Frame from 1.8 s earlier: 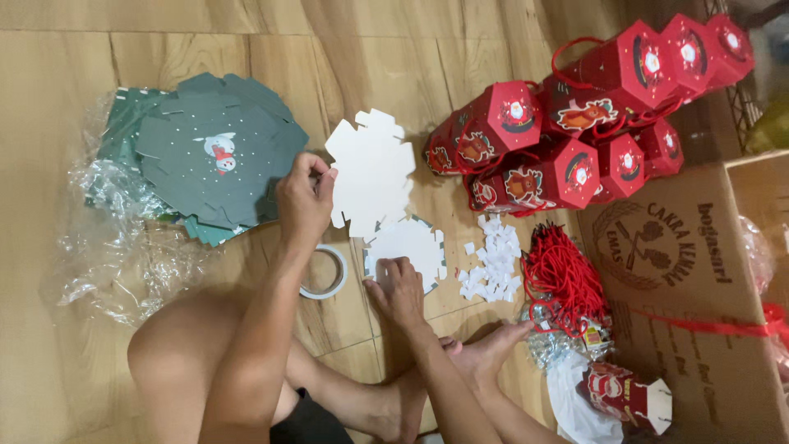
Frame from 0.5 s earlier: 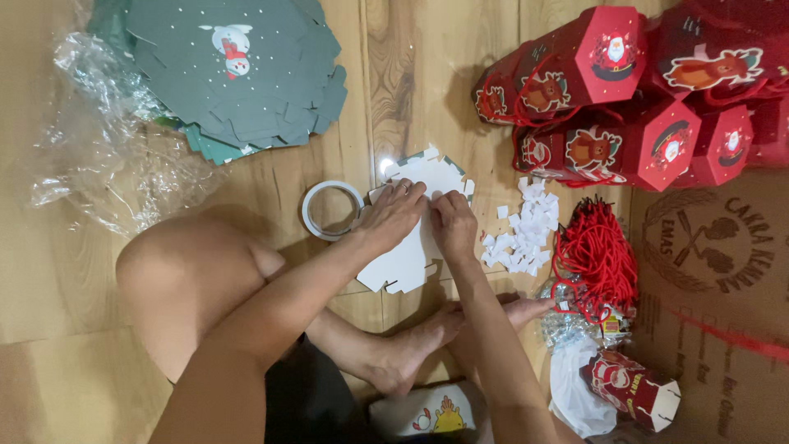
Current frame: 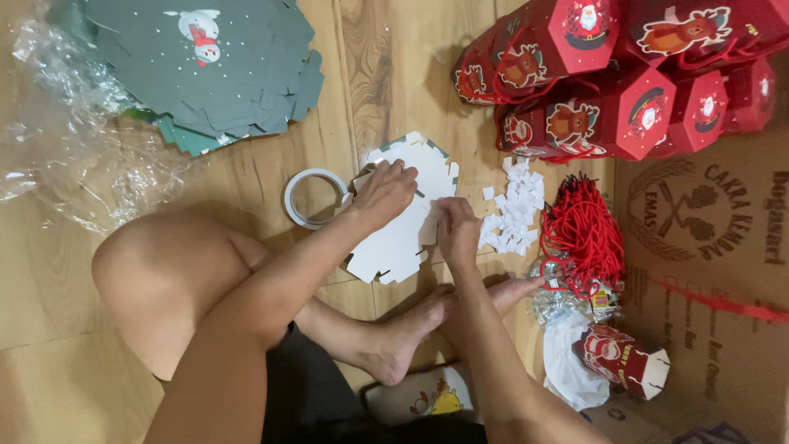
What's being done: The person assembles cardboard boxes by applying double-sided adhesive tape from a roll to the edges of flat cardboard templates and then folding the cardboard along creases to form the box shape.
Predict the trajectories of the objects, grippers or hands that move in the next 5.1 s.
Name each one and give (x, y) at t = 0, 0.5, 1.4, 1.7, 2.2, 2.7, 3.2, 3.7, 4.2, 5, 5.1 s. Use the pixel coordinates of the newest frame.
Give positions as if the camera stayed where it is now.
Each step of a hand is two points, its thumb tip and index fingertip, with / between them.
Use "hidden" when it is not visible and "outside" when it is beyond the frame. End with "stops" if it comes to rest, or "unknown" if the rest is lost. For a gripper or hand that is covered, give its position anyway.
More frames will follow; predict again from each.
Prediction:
white hexagonal cardboard template: (394, 231) (397, 234) (378, 231) (377, 230) (379, 234) (391, 235) (402, 235) (393, 242) (391, 246) (397, 230) (393, 232)
left hand: (400, 188)/(401, 193) (408, 196)/(406, 198) (394, 178)/(402, 177) (395, 176)/(400, 180) (398, 184)/(397, 190) (399, 182)/(400, 189) (400, 190)/(404, 176) (401, 189)/(401, 194) (403, 203)/(400, 206) (379, 175)/(381, 181) (389, 180)/(400, 174)
right hand: (441, 210)/(437, 204) (440, 235)/(446, 234) (419, 199)/(420, 191) (416, 195)/(418, 190) (415, 195)/(413, 199) (459, 208)/(455, 193) (440, 201)/(440, 189) (424, 201)/(420, 197) (419, 220)/(416, 216) (448, 206)/(450, 198) (436, 206)/(440, 199)

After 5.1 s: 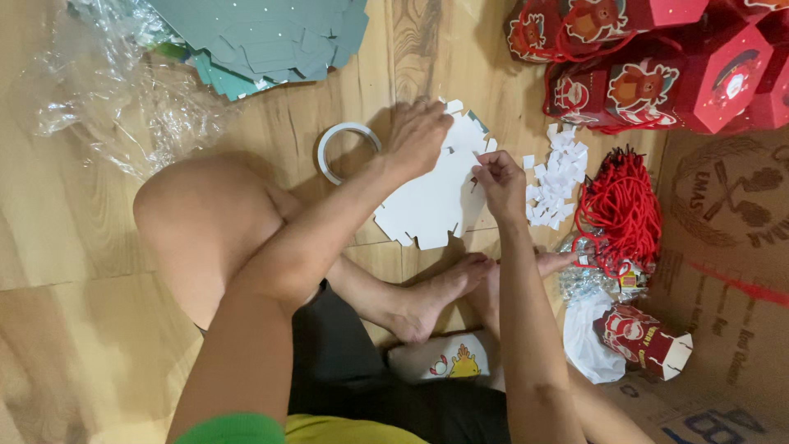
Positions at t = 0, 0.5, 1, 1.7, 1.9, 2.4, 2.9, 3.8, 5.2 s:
white hexagonal cardboard template: (429, 192) (422, 206) (446, 189) (426, 203) (426, 200) (424, 204) (437, 198) (428, 190) (434, 186)
left hand: (431, 137)/(443, 131) (441, 163)/(440, 167) (455, 136)/(454, 143) (438, 160)/(465, 145) (435, 154)/(453, 147) (442, 160)/(452, 153) (434, 162)/(456, 144) (440, 161)/(466, 131) (421, 132)/(432, 126)
right hand: (476, 169)/(480, 161) (460, 172)/(455, 170) (499, 194)/(497, 184) (466, 165)/(465, 150) (465, 160)/(463, 149) (453, 178)/(455, 151) (495, 200)/(493, 193) (468, 157)/(467, 154) (479, 169)/(473, 166)

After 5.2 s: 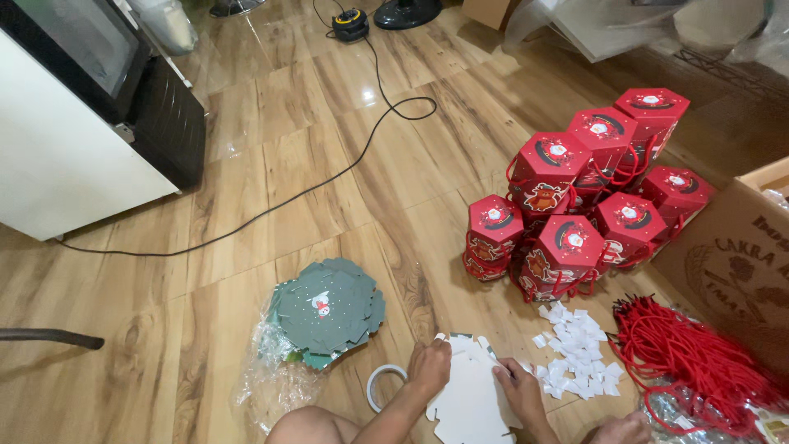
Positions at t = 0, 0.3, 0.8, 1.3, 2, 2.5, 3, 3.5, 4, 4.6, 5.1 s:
white double-sided tape roll: (388, 388) (388, 388) (394, 373) (445, 371) (441, 385) (440, 390) (390, 363) (383, 377) stops
white hexagonal cardboard template: (473, 397) (468, 397) (474, 401) (477, 392) (477, 392) (477, 392) (477, 392) (475, 399) (483, 410) stops
left hand: (440, 358)/(448, 351) (423, 365)/(423, 362) (412, 390)/(402, 376) (450, 384)/(454, 381) (446, 380)/(456, 389) (444, 382)/(447, 396) (407, 365)/(402, 355) (440, 375)/(445, 363) (446, 386)/(455, 373) stops
right hand: (497, 369)/(495, 369) (497, 360)/(491, 353) (455, 385)/(455, 371) (450, 364)/(453, 348) (450, 381)/(449, 379) (446, 381)/(446, 383) (496, 350)/(498, 348) (474, 373)/(478, 368) (467, 378)/(467, 371) (466, 371)/(466, 368) (465, 371)/(479, 366)

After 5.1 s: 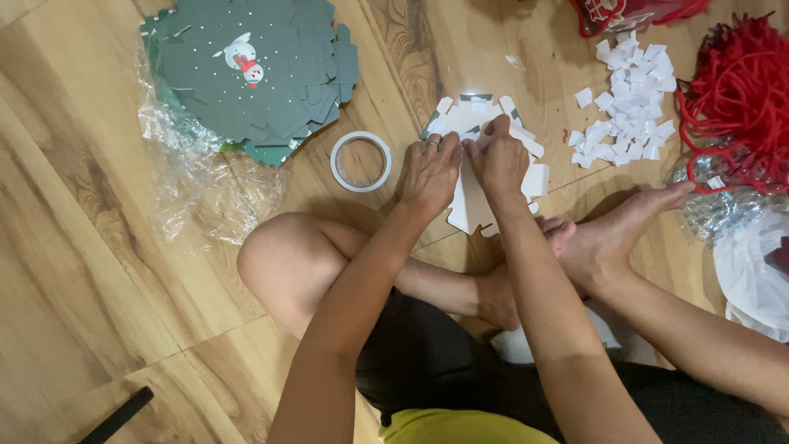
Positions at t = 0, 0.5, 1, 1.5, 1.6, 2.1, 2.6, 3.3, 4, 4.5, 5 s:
white double-sided tape roll: (361, 162) (361, 162) (361, 161) (460, 173) (459, 172) (453, 185) (356, 172) (357, 179) stops
left hand: (448, 167)/(457, 148) (447, 168)/(456, 149) (384, 184)/(371, 176) (462, 205)/(474, 186) (457, 205)/(469, 181) (452, 187)/(453, 205) (386, 179)/(381, 184) (433, 211)/(433, 194) (432, 214)/(426, 207) (427, 214)/(425, 212) (431, 200)/(438, 179)
right hand: (471, 142)/(490, 133) (478, 164)/(470, 144) (504, 172)/(493, 159) (472, 193)/(482, 154) (470, 192)/(479, 161) (467, 185)/(465, 187) (465, 183)/(466, 173) (447, 182)/(446, 180) (446, 184)/(449, 184) (444, 183)/(449, 175) (452, 177)/(457, 169)

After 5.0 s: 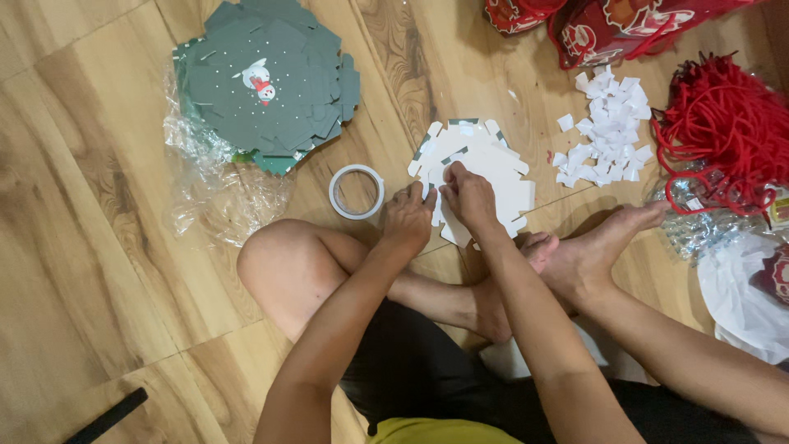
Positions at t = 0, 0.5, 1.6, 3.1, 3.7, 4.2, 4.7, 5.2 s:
white double-sided tape roll: (356, 191) (362, 185) (436, 188) (371, 178) stops
white hexagonal cardboard template: (481, 196) (486, 195) (486, 195) (451, 206) stops
left hand: (425, 210)/(432, 192) (380, 198)/(378, 202) (440, 194)/(443, 194) (447, 202)/(459, 165) (442, 203)/(453, 172) (444, 207)/(455, 173) (440, 203)/(453, 171) (442, 199)/(457, 172)
right hand: (445, 190)/(449, 183) (470, 194)/(469, 188) (451, 198)/(452, 202) (472, 158)/(465, 140) (494, 160)/(494, 153) (471, 166)/(473, 163) (469, 164)/(472, 164) (472, 162)/(489, 155)

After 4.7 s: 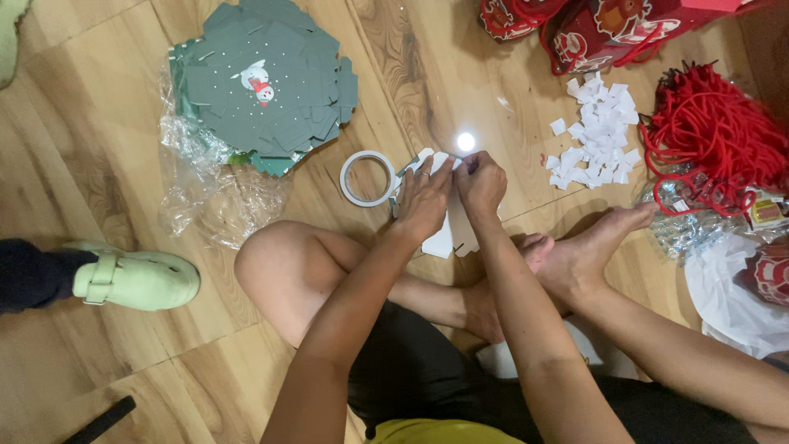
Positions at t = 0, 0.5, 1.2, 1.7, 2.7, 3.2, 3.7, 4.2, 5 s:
white double-sided tape roll: (367, 178) (367, 178) (364, 181) (420, 168) (427, 167) (424, 166) (420, 173) (346, 177) (367, 183)
white hexagonal cardboard template: (448, 207) (446, 206) (449, 204) (445, 198) (445, 198) (445, 198) (445, 198) (447, 198) (471, 199)
left hand: (436, 203)/(449, 171) (438, 199)/(453, 173) (397, 187)/(391, 173) (434, 194)/(432, 188) (434, 185)/(444, 180) (435, 188)/(444, 177) (430, 188)/(441, 179) (368, 175)/(361, 164) (407, 182)/(409, 185)
right hand: (464, 165)/(466, 165) (466, 163)/(483, 157) (473, 176)/(472, 161) (457, 182)/(456, 148) (441, 193)/(448, 176) (441, 192)/(453, 175) (438, 190)/(440, 190) (502, 197)/(516, 168) (504, 159)/(512, 127)

